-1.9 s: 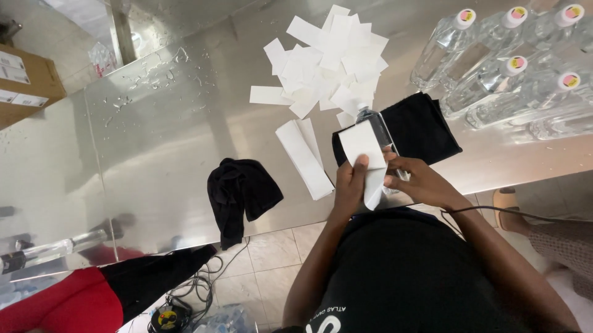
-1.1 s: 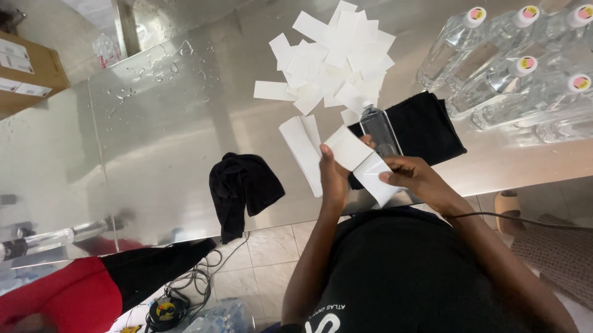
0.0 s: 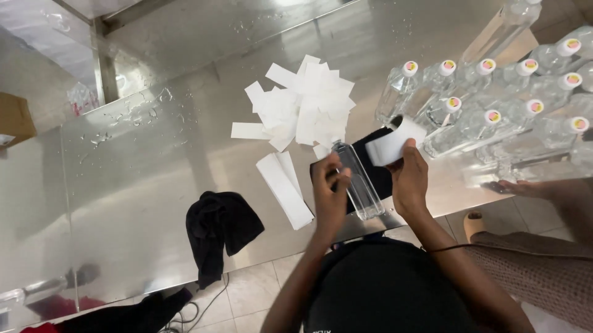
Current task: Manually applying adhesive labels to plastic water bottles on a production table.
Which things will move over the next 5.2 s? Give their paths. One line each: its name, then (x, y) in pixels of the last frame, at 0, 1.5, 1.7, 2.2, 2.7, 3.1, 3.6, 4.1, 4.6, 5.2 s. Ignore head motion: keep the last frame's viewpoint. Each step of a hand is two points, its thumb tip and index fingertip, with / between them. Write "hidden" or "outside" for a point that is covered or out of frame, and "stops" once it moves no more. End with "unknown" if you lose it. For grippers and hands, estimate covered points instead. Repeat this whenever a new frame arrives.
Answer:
clear plastic water bottle: (358, 180) (358, 180) (358, 180) (358, 180) (358, 180) (358, 180) (352, 174) (331, 162) (314, 214) (263, 309)
black adhesive label with white back: (396, 142) (334, 195) (344, 193) (355, 178) (344, 156) (344, 146) (342, 151) (321, 171) (313, 242) (255, 306)
left hand: (349, 173)/(336, 157) (336, 175)/(343, 169) (343, 177)/(338, 167) (325, 196)/(331, 183) (337, 170)/(328, 175) (334, 161)/(328, 168) (339, 164)/(330, 169) (319, 172)/(309, 176) (287, 186)/(281, 180) (312, 309)/(275, 250)
right hand: (411, 141)/(390, 146) (365, 192)/(356, 194) (376, 171)/(368, 164) (379, 174)/(389, 187) (357, 156)/(366, 158) (351, 152)/(362, 149) (360, 157)/(365, 155) (349, 182)/(357, 144) (319, 237)/(334, 177) (309, 254)/(296, 211)

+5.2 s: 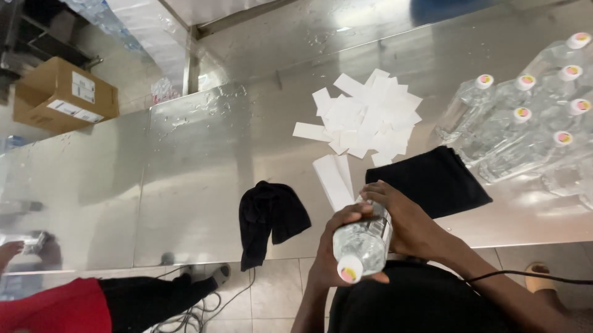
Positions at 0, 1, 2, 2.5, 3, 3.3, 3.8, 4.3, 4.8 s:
clear plastic water bottle: (363, 242) (159, 244) (174, 235) stops
clear plastic water bottle: (491, 137) (480, 136) (411, 188) (423, 178) stops
black adhesive label with white back: (372, 223) (156, 242) (164, 236) stops
black adhesive label with white back: hidden hidden (335, 187) (341, 197) (401, 206) (431, 218) (435, 225) (417, 204) (415, 215)
left hand: (382, 279)/(355, 215) (146, 235)/(130, 254) (347, 222)/(347, 216) (323, 202)/(313, 195) (398, 189)/(374, 158) (426, 204)/(422, 181) (422, 201)/(424, 184) (423, 200)/(424, 187) (400, 189)/(410, 194)
right hand: (366, 244)/(363, 197) (470, 147)/(507, 123) (397, 169)/(417, 154) (439, 190)/(439, 181) (397, 200)/(399, 194) (414, 202)/(419, 203) (418, 206)/(431, 217) (428, 199)/(427, 205) (423, 210)/(417, 206)

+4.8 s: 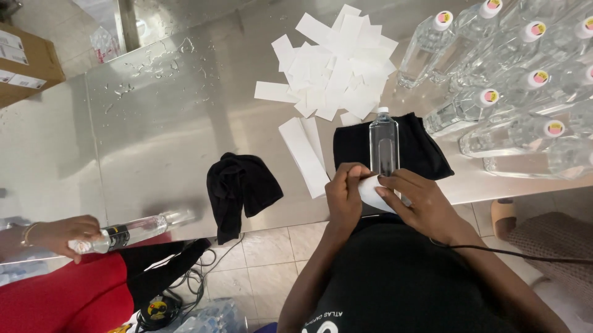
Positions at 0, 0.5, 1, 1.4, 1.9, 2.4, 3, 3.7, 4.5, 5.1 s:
black adhesive label with white back: (374, 191) (375, 175) (386, 154) (393, 143) (401, 150) (417, 137) (394, 145) (396, 140) (407, 136) (436, 137)
white backing paper strip: hidden hidden hidden (387, 157) (378, 158) (353, 147) (333, 159) (322, 150) (354, 141) (340, 105)
left hand: (356, 169)/(368, 171) (360, 168)/(375, 160) (372, 163)/(375, 157) (384, 166)/(387, 162) (393, 164)/(389, 157) (340, 148)/(346, 145) (297, 164)/(307, 152) (322, 149)/(341, 135) (373, 151)/(374, 144) (343, 107)/(351, 107)
right hand: (380, 190)/(374, 185) (389, 180)/(386, 181) (396, 165)/(398, 168) (417, 148)/(405, 155) (405, 160)/(396, 159) (465, 139)/(433, 130) (406, 136)/(391, 147) (420, 133)/(390, 149) (444, 126)/(409, 120) (473, 129)/(446, 117)

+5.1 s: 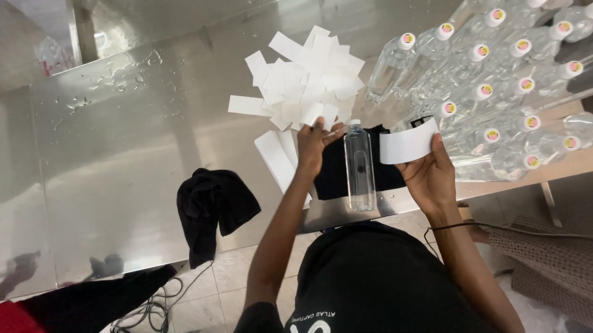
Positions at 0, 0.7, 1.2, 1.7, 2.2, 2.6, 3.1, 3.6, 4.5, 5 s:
clear plastic water bottle: (359, 167) (359, 167) (359, 167) (359, 167) (359, 167) (359, 167) (359, 167) (359, 167) (354, 157) (381, 175)
black adhesive label with white back: (409, 143) (422, 143) (417, 144) (451, 123) (362, 175) (352, 156) (359, 151) (358, 146) (352, 149) (340, 201)
left hand: (321, 117)/(328, 118) (389, 164)/(386, 144) (370, 158)/(368, 143) (313, 105)/(305, 102) (346, 158)/(346, 152) (345, 157)/(336, 150) (347, 149)/(337, 151) (349, 143)/(332, 144) (340, 143)/(330, 134) (355, 197)/(334, 194)
right hand: (442, 135)/(417, 124) (469, 137)/(430, 136) (473, 134)/(435, 166) (453, 133)/(454, 118) (380, 173)/(377, 149) (366, 204)/(355, 181) (372, 142)/(379, 146) (370, 137)/(377, 144) (366, 136)/(376, 139) (373, 222)/(421, 133)

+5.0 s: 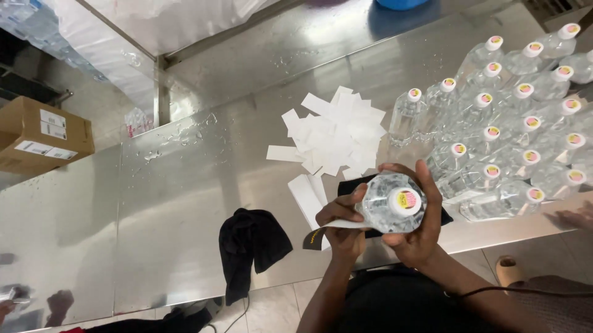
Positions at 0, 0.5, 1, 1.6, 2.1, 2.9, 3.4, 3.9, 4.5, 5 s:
clear plastic water bottle: (393, 202) (382, 218) (326, 269) (197, 270) (165, 274) (125, 279) stops
clear plastic water bottle: (442, 160) (442, 160) (442, 160) (436, 160) (431, 160) (396, 214) (376, 210) (377, 201) stops
black adhesive label with white back: (357, 225) (369, 217) (343, 244) (206, 274) (169, 278) (125, 283) (125, 283) (125, 283) (125, 283) hidden
black adhesive label with white back: hidden hidden hidden hidden (308, 209) (308, 209) (302, 208) (380, 212) (400, 224) (406, 223)
left hand: (372, 223)/(354, 222) (359, 205)/(332, 166) (352, 291)/(325, 245) (220, 271)/(202, 261) unknown
right hand: (385, 242)/(422, 163) (356, 250)/(365, 219) (342, 243)/(329, 223) (362, 191)/(365, 166) (415, 173)/(448, 140) (379, 180)/(397, 171) (358, 209)/(359, 168) (370, 216)/(374, 206) (395, 215)/(396, 218) (405, 221)/(403, 213)

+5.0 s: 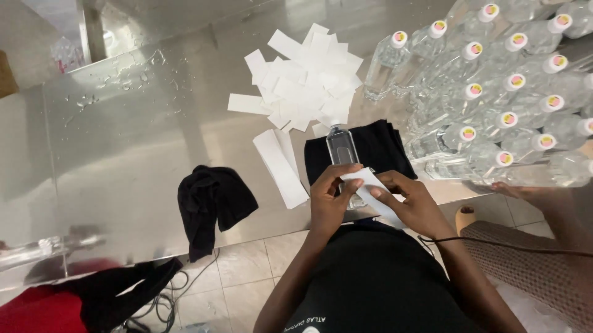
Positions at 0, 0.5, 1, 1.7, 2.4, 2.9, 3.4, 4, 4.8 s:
black adhesive label with white back: (373, 194) (396, 197) (389, 197) (395, 162) (397, 177) (407, 196) (407, 161) (408, 165) (401, 170)
white backing paper strip: hidden hidden hidden hidden (365, 168) (362, 170) (371, 185) (334, 160) (343, 140)
left hand: (363, 180)/(359, 168) (391, 181)/(399, 174) (326, 121)/(330, 123) (395, 191)/(394, 170) (352, 172)/(356, 166) (350, 174)/(358, 172) (313, 187)/(340, 171) (331, 161)/(348, 157) (346, 170)/(348, 151)
right hand: (373, 192)/(372, 183) (389, 195)/(393, 186) (404, 181)/(402, 171) (399, 185)/(396, 173) (413, 190)/(405, 169) (394, 198)/(385, 159) (415, 163)/(400, 178) (422, 160)/(399, 179) (395, 170)/(387, 186)

